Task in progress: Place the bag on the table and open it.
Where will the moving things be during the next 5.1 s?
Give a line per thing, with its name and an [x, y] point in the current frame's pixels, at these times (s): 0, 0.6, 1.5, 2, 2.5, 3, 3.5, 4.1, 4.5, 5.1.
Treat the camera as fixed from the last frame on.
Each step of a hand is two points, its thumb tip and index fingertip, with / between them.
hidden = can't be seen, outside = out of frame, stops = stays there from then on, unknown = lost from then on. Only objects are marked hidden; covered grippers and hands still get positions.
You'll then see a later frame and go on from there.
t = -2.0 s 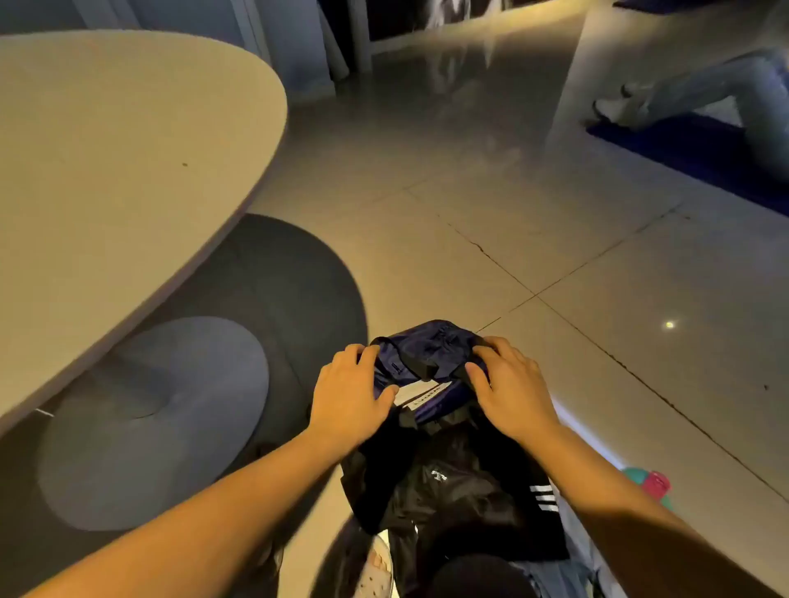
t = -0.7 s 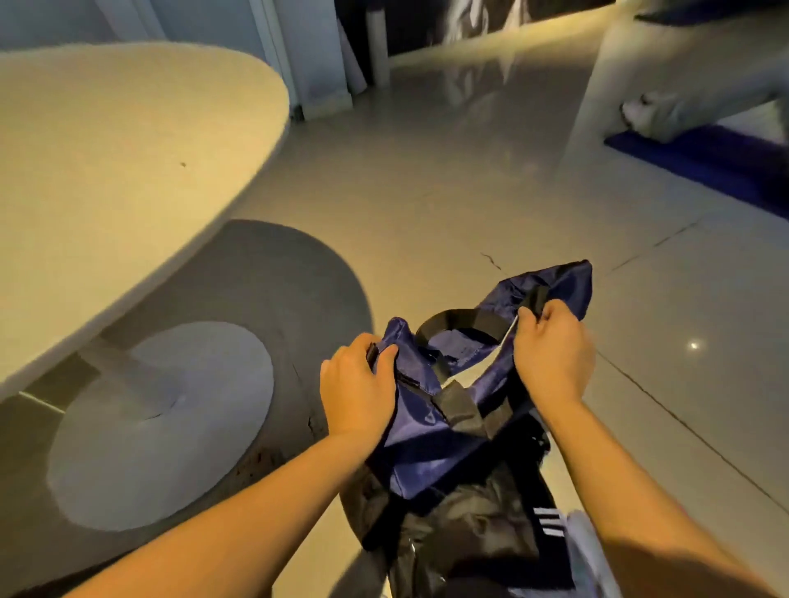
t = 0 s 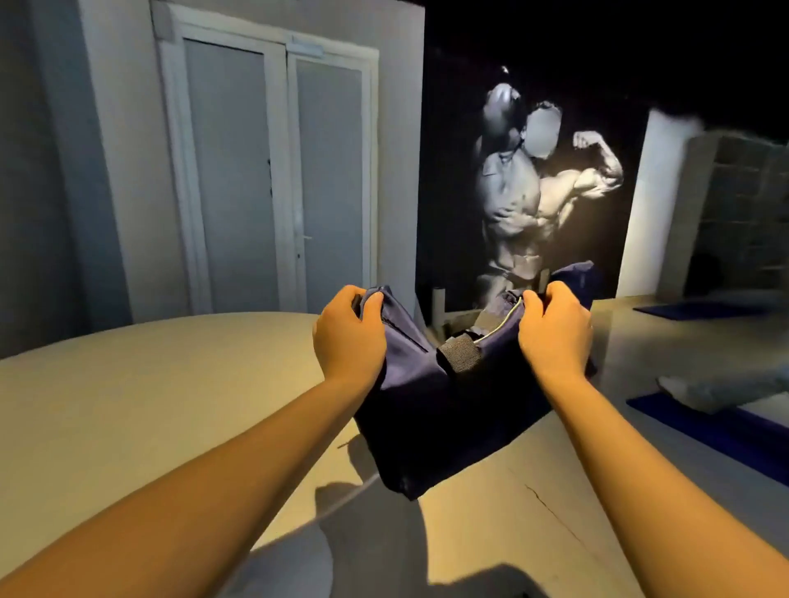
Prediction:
navy duffel bag: [456, 388] [214, 430] [112, 419] [102, 406] [183, 389] stops
left hand: [372, 290]/[376, 305] [43, 391]/[46, 414] [51, 479]/[24, 476] [100, 432]/[84, 419] [421, 468]/[417, 457] [489, 582]/[487, 574] outside [461, 583]/[459, 587] outside/[442, 581] [475, 591]/outside
right hand: [534, 290]/[538, 310] [261, 350]/[268, 360] [102, 423]/[118, 387] [171, 417]/[169, 392] [467, 467]/[459, 457] outside outside outside outside outside

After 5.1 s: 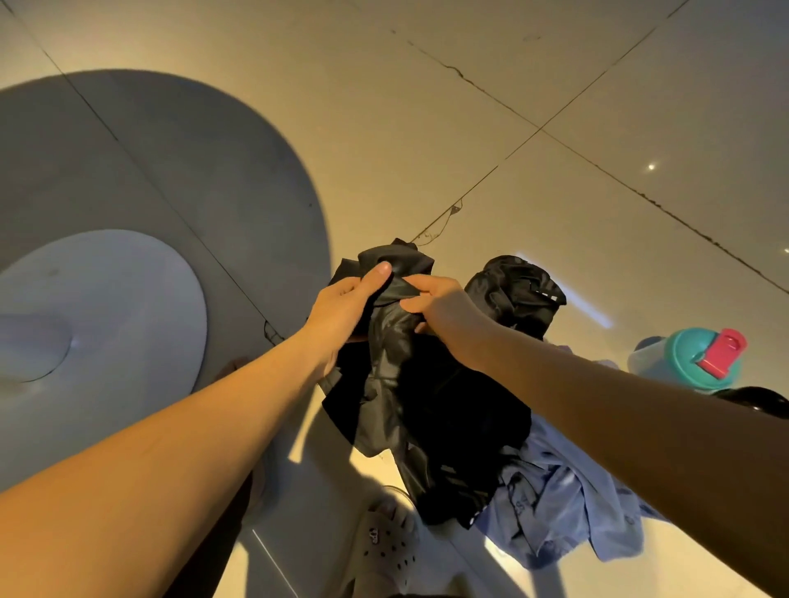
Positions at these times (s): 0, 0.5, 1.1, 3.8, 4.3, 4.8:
bundle of black clothes: [425, 376] [411, 364] [390, 347] hidden hidden hidden
left hand: [388, 268]/[389, 294] [294, 251]/[268, 254] [288, 246]/[292, 267] unknown
right hand: [404, 306]/[390, 287] [477, 331]/[501, 303] [391, 263]/[386, 264] unknown

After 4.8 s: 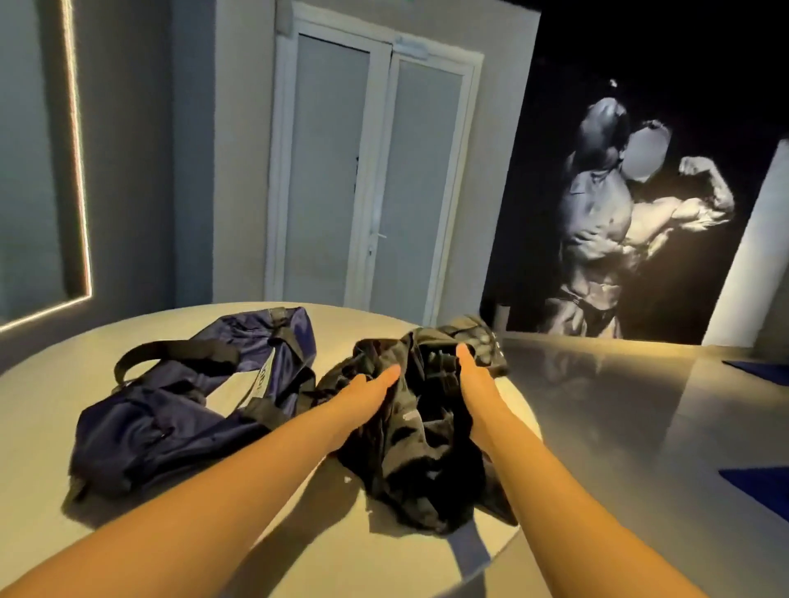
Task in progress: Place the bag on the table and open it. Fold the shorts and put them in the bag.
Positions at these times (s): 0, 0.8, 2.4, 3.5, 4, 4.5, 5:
navy duffel bag: [197, 395] [175, 387] [218, 371] stops
black shorts with white stripes: hidden hidden [341, 358] [367, 306] [340, 480] [347, 476] [357, 457]
bundle of black clothes: [422, 419] [327, 373] [446, 379] stops
left hand: [409, 358]/[374, 374] [265, 416]/[252, 393] [287, 255]/[291, 264] [202, 117]/[204, 147] [281, 338]/[261, 318] [306, 544]/[298, 526] [331, 407]/[320, 431]
right hand: [457, 337]/[460, 364] [379, 394]/[397, 377] [384, 408]/[389, 408] [425, 206]/[433, 213] [396, 327]/[397, 330] [385, 452]/[393, 455] [366, 477]/[377, 479]

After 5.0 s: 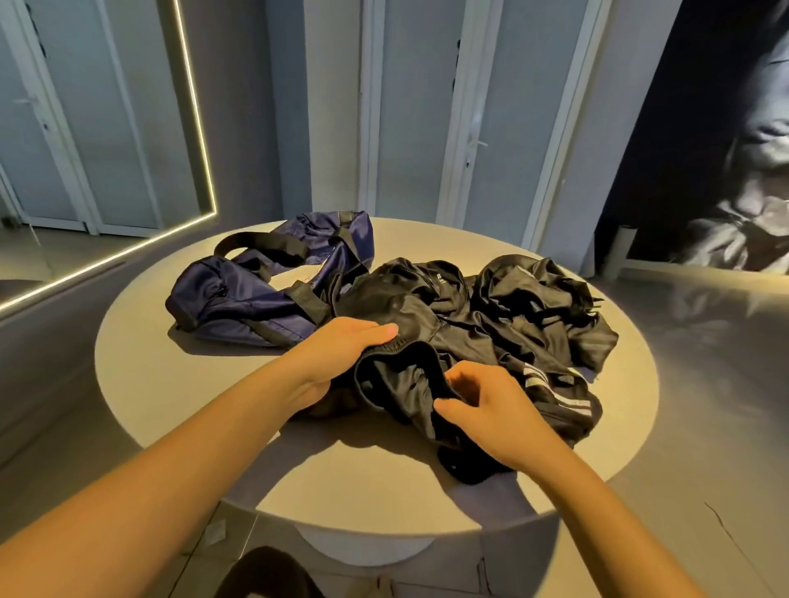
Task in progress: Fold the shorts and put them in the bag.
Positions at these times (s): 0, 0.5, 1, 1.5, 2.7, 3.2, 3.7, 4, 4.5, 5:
black shorts with white stripes: [425, 376] [443, 341] [437, 401] [416, 420] [414, 386] [411, 388] [429, 401] [420, 392] [406, 391] [431, 408]
left hand: [399, 322]/[390, 345] [377, 286]/[384, 269] [339, 335]/[343, 322] [361, 384]/[353, 376] [360, 270]/[374, 285] [354, 243]/[345, 267] [396, 324]/[383, 336] [365, 252]/[375, 277] [351, 242]/[357, 260] [415, 357]/[393, 325]
right hand: [433, 398]/[445, 401] [493, 253]/[484, 280] [468, 344]/[497, 362] [376, 388]/[383, 372] [423, 321]/[433, 308] [451, 245]/[429, 268] [453, 254]/[442, 269] [460, 256]/[467, 282] [446, 262]/[429, 281] [452, 267]/[438, 281]

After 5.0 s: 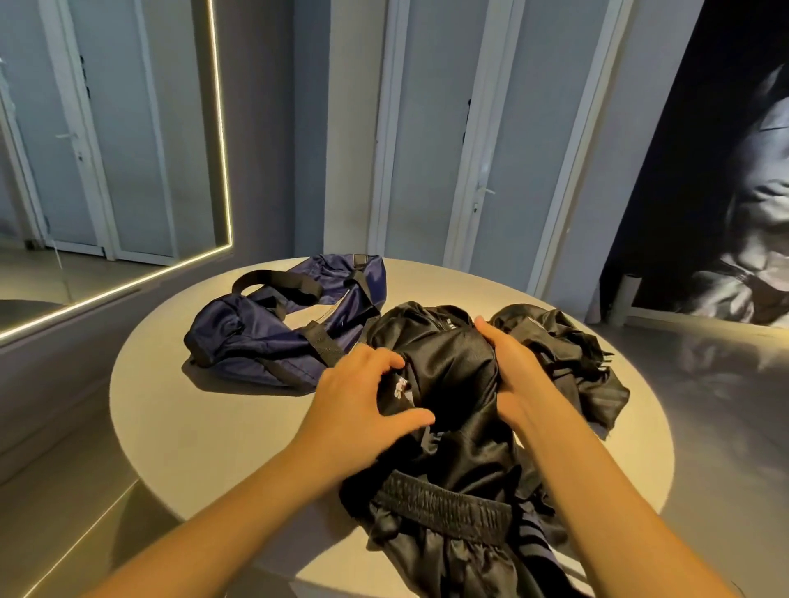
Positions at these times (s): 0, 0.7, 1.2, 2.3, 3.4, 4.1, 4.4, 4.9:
black shorts with white stripes: [444, 462] [431, 456] [437, 463] [423, 449] [423, 476] [424, 501] [429, 514] [422, 509]
left hand: [431, 410]/[409, 376] [377, 318]/[390, 322] [397, 355]/[378, 385] [319, 325]/[323, 327] [373, 448]/[376, 442] [387, 442]/[380, 471] [433, 406]/[425, 402] [410, 406]/[400, 412]
right hand: [467, 320]/[452, 332] [423, 363]/[430, 356] [458, 313]/[440, 326] [497, 304]/[482, 316] [487, 311]/[479, 323] [456, 419]/[483, 425] [480, 465]/[511, 475] [476, 458]/[508, 475]

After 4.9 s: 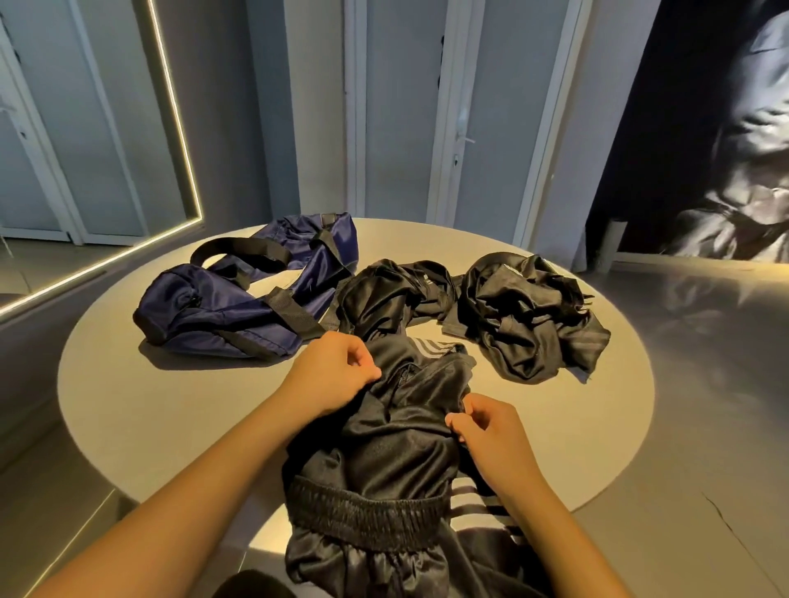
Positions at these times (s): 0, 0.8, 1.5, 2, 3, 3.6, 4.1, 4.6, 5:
black shorts with white stripes: [394, 469] [381, 444] [387, 473] [384, 476] [364, 450] [382, 430] [378, 404] [364, 403] [333, 389]
left hand: [379, 367]/[368, 373] [301, 265]/[309, 272] [386, 378]/[381, 377] [376, 422]/[372, 407] [301, 324]/[288, 305] [320, 317]/[321, 330] [298, 299]/[293, 307] [359, 407]/[363, 395] [313, 284]/[319, 294]
right hand: [448, 414]/[482, 428] [468, 389]/[476, 422] [470, 401]/[464, 421] [462, 405]/[478, 433] [448, 382]/[464, 409] [442, 368]/[454, 395] [475, 358]/[473, 378] [394, 446]/[392, 409] [487, 392]/[479, 399]

